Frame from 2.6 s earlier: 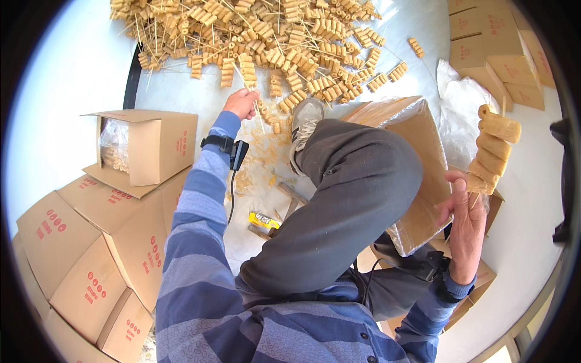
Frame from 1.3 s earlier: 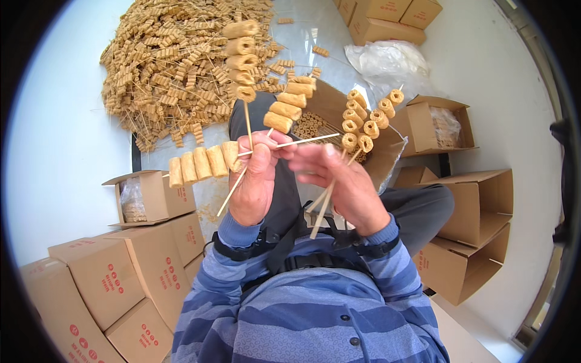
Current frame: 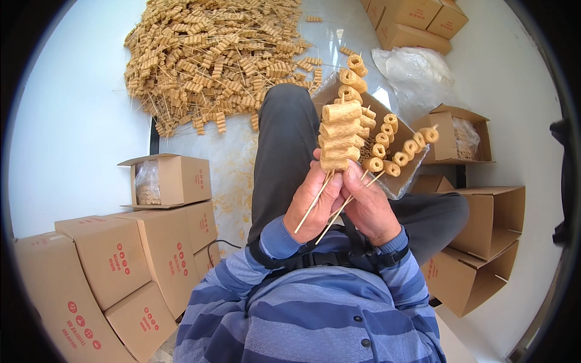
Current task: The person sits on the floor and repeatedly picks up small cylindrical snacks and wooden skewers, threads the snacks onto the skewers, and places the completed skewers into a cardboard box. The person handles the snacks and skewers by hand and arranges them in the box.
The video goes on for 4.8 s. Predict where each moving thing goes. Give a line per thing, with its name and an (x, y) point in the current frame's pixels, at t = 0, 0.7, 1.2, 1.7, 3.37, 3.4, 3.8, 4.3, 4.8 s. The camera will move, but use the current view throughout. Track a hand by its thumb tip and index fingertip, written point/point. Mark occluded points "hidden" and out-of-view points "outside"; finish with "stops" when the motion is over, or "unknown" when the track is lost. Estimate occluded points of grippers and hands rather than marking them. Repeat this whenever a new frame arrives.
bunch of snack roll skewers: (350, 134) (374, 126) (368, 128) (351, 130) (294, 139) (298, 139) (324, 150) (300, 146) (314, 148)
left hand: (338, 176)/(345, 159) (340, 194)/(343, 164) (344, 214)/(356, 200) (292, 155)/(312, 122) (270, 115)/(299, 117) (271, 115)/(301, 116) (287, 129)/(318, 111) (263, 127)/(306, 122) (282, 130)/(321, 118)
right hand: (354, 165)/(326, 155) (343, 164)/(331, 160) (347, 170)/(339, 170) (338, 173)/(332, 189) (356, 173)/(339, 172) (357, 171)/(340, 171) (348, 179)/(341, 205) (357, 178)/(354, 181) (366, 169)/(350, 178)

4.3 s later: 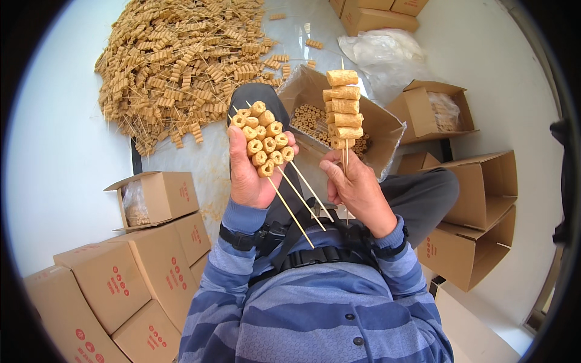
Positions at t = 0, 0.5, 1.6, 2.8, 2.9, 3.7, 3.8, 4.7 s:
bunch of snack roll skewers: (263, 141) (276, 141) (277, 152) (279, 145) (277, 146) (350, 101) (366, 106) (325, 135)
left hand: (224, 129)/(265, 117) (242, 128)/(280, 111) (239, 137)/(284, 121) (239, 140)/(282, 117) (244, 141)/(284, 118) (357, 118)/(349, 77) (355, 125)/(369, 78) (328, 145)/(346, 128)
right hand: (325, 163)/(324, 167) (331, 153)/(318, 165) (325, 159)/(318, 172) (307, 180)/(335, 124) (277, 184)/(295, 124) (339, 174)/(350, 146) (339, 183)/(342, 165) (343, 184)/(343, 182)

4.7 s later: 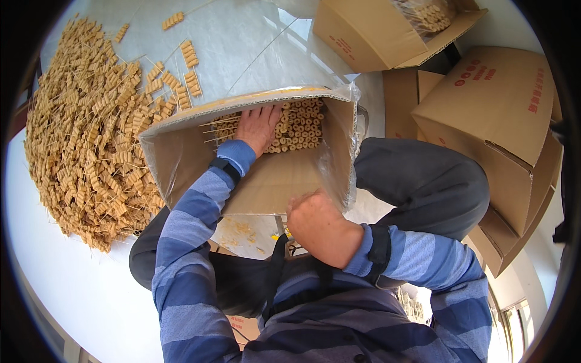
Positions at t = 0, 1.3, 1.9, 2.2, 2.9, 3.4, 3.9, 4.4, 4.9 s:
bunch of snack roll skewers: (259, 130) (254, 135) (259, 133) (257, 126) (256, 108) (258, 108) (257, 111) (259, 120) (265, 124)
plastic-lined open cardboard box: (259, 150) (256, 152) (257, 151) (254, 146) (252, 135) (251, 134) (239, 154) stops
left hand: (271, 134)/(278, 99) (263, 134)/(254, 113) (265, 130)/(266, 107) (259, 120)/(261, 102) (261, 115)/(261, 83) (252, 115)/(260, 91) (234, 119)/(243, 109) (248, 130)/(246, 126) (252, 135)/(252, 132)
right hand: (303, 223)/(304, 214) (303, 234)/(301, 227) (303, 233)/(297, 224) (301, 233)/(297, 225) (298, 211)/(299, 209) (300, 213)/(299, 211) (309, 157)/(313, 154) (283, 101)/(287, 97) (291, 115)/(294, 115)

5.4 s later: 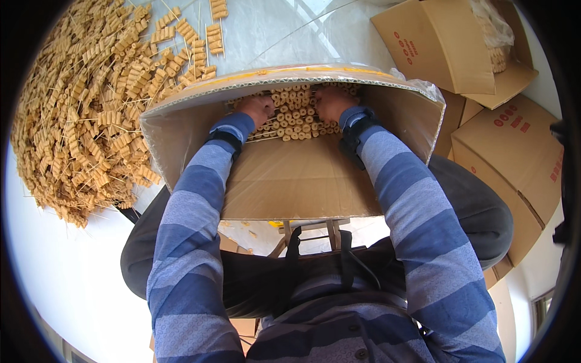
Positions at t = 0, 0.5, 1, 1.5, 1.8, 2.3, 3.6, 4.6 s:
bunch of snack roll skewers: (292, 103) (292, 105) (294, 107) (295, 107) (296, 106) (295, 105) (287, 93) (284, 93)
left hand: (269, 110)/(270, 110) (279, 120)/(269, 113) (286, 118)/(270, 114) (287, 117)/(274, 112) (289, 116)/(275, 111) (289, 115)/(275, 109) (269, 82)/(273, 73) (253, 92)/(263, 70)
right hand: (319, 103)/(320, 99) (309, 111)/(323, 117) (308, 111)/(318, 104) (302, 86)/(313, 92) (302, 84)/(311, 95) (297, 85)/(311, 97) (287, 69)/(293, 83) (286, 68)/(292, 87)

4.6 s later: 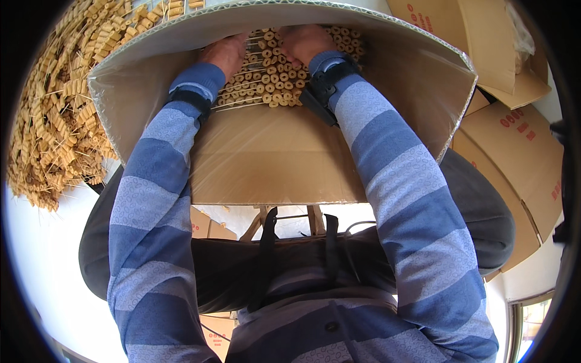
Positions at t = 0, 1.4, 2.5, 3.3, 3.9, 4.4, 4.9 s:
bunch of snack roll skewers: (271, 53) (272, 54) (269, 55) (255, 59) (260, 61) (279, 53) (278, 62)
left hand: (235, 49)/(249, 26) (249, 49)/(251, 33) (242, 59)/(246, 36) (234, 60)/(254, 38) (243, 61)/(256, 40) (239, 45)/(245, 43) (242, 53)/(253, 37)
right hand: (277, 25)/(281, 47) (273, 34)/(275, 34) (271, 44)/(275, 48) (270, 53)/(263, 43) (255, 43)/(247, 50) (255, 33)/(243, 32) (263, 59)/(256, 50)

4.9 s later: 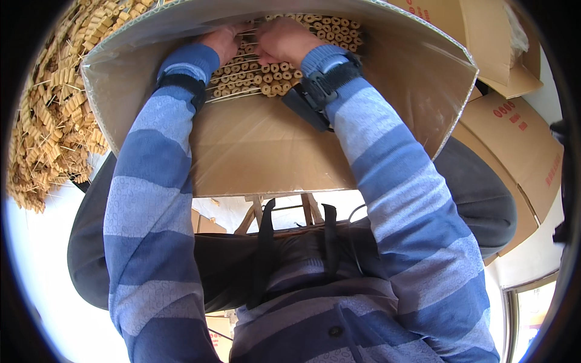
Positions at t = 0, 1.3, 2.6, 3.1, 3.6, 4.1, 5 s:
bunch of snack roll skewers: (274, 50) (288, 41) (288, 41) (288, 41) (288, 41) (288, 41) hidden
plastic-lined open cardboard box: (277, 94) (277, 94) (277, 94) (277, 94) (277, 94) (277, 94) (335, 8)
left hand: (237, 41)/(249, 25) (269, 83)/(260, 76) (274, 87)/(269, 87) (278, 89)/(267, 85) (249, 81)/(240, 72) (48, 242)/(47, 223) (195, 175)/(192, 171)
right hand: (259, 47)/(252, 38) (335, 44)/(335, 16) (312, 76)/(327, 77) (313, 73)/(328, 77) (339, 77)/(360, 87) (339, 145)/(339, 133) (364, 84)/(376, 68)

